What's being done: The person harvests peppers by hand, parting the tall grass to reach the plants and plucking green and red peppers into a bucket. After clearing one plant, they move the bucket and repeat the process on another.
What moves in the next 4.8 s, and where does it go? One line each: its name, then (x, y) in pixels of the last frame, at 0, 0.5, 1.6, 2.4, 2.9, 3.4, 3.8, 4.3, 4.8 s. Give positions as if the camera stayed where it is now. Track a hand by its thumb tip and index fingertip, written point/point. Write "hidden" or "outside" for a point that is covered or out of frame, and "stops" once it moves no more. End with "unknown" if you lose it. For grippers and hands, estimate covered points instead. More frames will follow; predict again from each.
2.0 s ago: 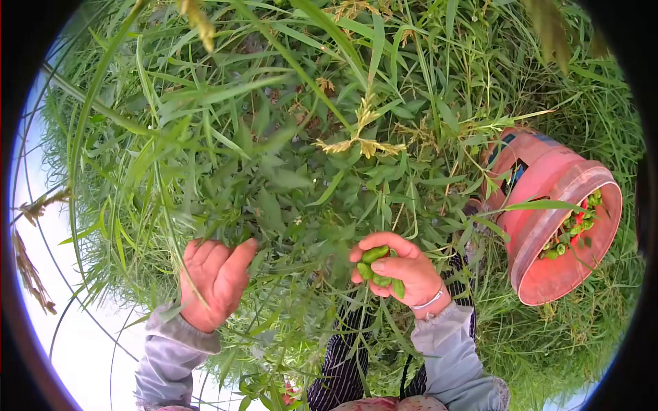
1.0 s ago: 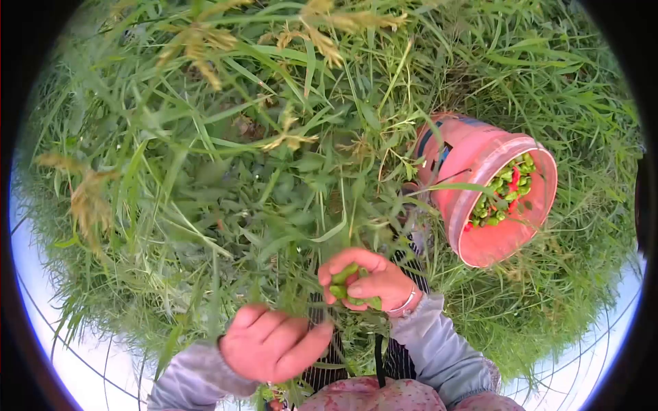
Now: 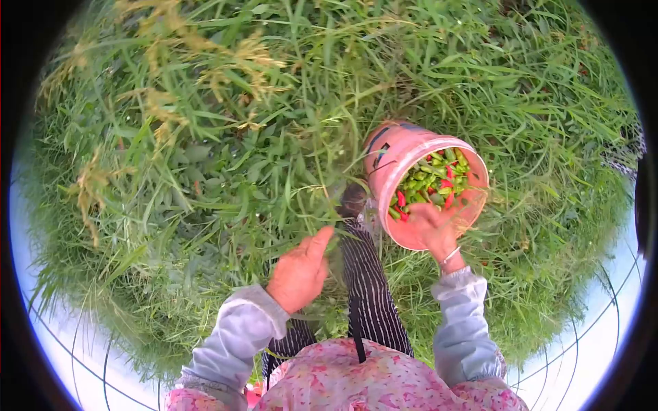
handful of green peppers: hidden (307, 252) (279, 225) (281, 233) (166, 256) hidden hidden hidden hidden
leafy pepper plant: hidden hidden (180, 236) (180, 236) (180, 236) (180, 236) (180, 236) (180, 236) (179, 219)
left hand: (320, 264)/(327, 230) (298, 272)/(290, 231) (241, 323)/(240, 318) (237, 344)/(233, 333) (171, 214)/(162, 193) (224, 232)/(223, 206) (191, 231)/(177, 212) (188, 221)/(172, 214) (197, 215)/(195, 208)
right hand: (411, 224)/(411, 208) (300, 264)/(299, 250) (284, 213)/(278, 216) (288, 222)/(283, 222) (162, 249)/(160, 242) (202, 175)/(195, 153) (217, 153)/(212, 126) (201, 174)/(197, 156) (230, 179)/(230, 174)

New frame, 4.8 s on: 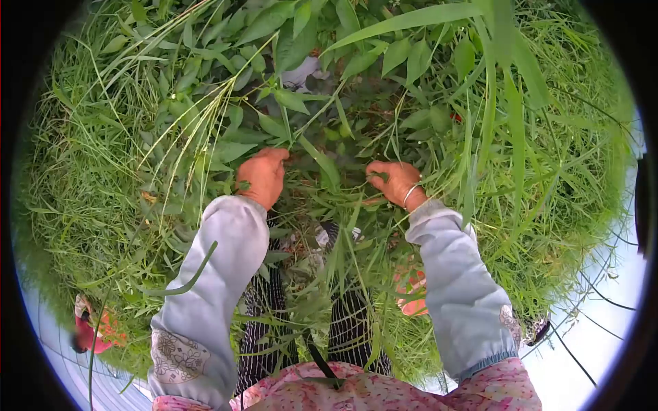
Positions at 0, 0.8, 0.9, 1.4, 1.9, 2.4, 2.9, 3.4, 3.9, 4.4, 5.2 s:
green peppers: hidden hidden hidden hidden hidden hidden hidden (314, 180) (317, 178) (324, 167) hidden
leafy pepper plant: (334, 195) (360, 199) (362, 200) (372, 202) (395, 179) (405, 178) (407, 178) (409, 178) (393, 181) stops
left hand: (280, 166)/(286, 155) (335, 215)/(335, 205) (341, 220)/(342, 213) (337, 211)/(348, 201) (371, 190)/(378, 167) (351, 159)/(355, 148) (336, 91)/(338, 97) (296, 153)/(306, 146) (310, 165)/(309, 168) (315, 154)/(317, 160) (305, 168)/(304, 155)
right hand: (372, 181)/(370, 172) (374, 183)/(371, 175) (372, 187)/(370, 178) (380, 186)/(379, 183) (395, 177)/(392, 169) (427, 163)/(424, 156) (432, 160)/(426, 155) (444, 150)/(434, 147) (409, 154)/(401, 118) (316, 171)/(327, 169) (419, 72)/(424, 64)

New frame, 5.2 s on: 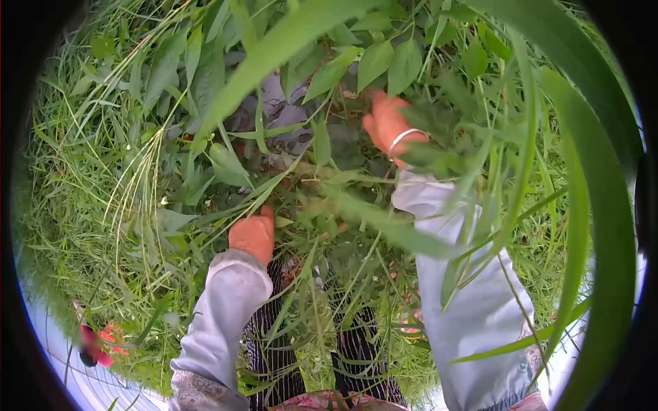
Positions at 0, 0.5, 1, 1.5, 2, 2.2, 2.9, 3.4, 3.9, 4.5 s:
leafy pepper plant: (329, 221) (336, 224) (342, 227) (333, 227) (329, 221) (330, 222) hidden hidden hidden (354, 262)
left hand: (263, 223)/(264, 209) (304, 154)/(305, 143) (307, 113)/(312, 103) (295, 119)/(312, 104) (317, 153)/(318, 144) (309, 149)/(313, 145) (400, 112)/(391, 111) (403, 174)/(398, 164) (352, 213)/(355, 208) (340, 217)/(362, 207)
right hand: (366, 119)/(373, 108) (384, 184)/(391, 179) (379, 190)/(382, 182) (381, 191)/(382, 186) (381, 184)/(380, 169) (386, 180)/(379, 177) (357, 195)/(359, 182) (345, 216)/(345, 208) (338, 252)/(335, 246) (490, 240)/(478, 232)

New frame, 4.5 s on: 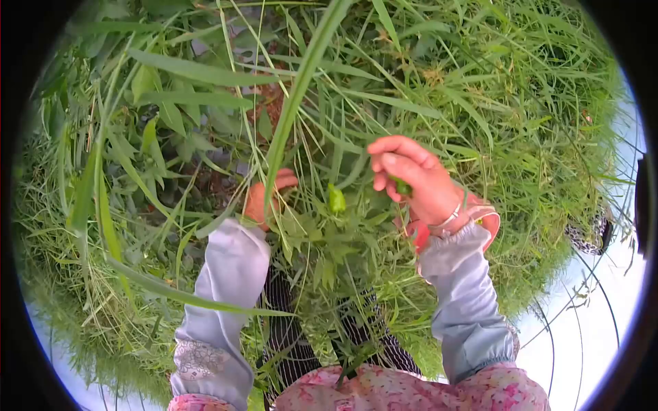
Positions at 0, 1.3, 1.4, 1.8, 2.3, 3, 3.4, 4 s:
handful of green peppers: (401, 186) (383, 246) (376, 250) (362, 251) (438, 274) hidden hidden (261, 200)
leafy pepper plant: (329, 231) (322, 237) (322, 238) (317, 229) (327, 237) (332, 240) (301, 252) (239, 273)
left hand: (282, 200)/(293, 183) (289, 187)/(297, 175) (290, 186)/(297, 175) (291, 185)/(295, 174) (291, 196)/(297, 177) (310, 202)/(312, 191) (303, 192)/(305, 184) (290, 317)/(295, 306)
right hand: (387, 159)/(373, 157) (378, 239)/(369, 224) (369, 237)/(361, 215) (354, 247)/(347, 230) (447, 270)/(438, 261) (274, 189)/(265, 177) (186, 148)/(186, 149) (251, 201)/(242, 183)

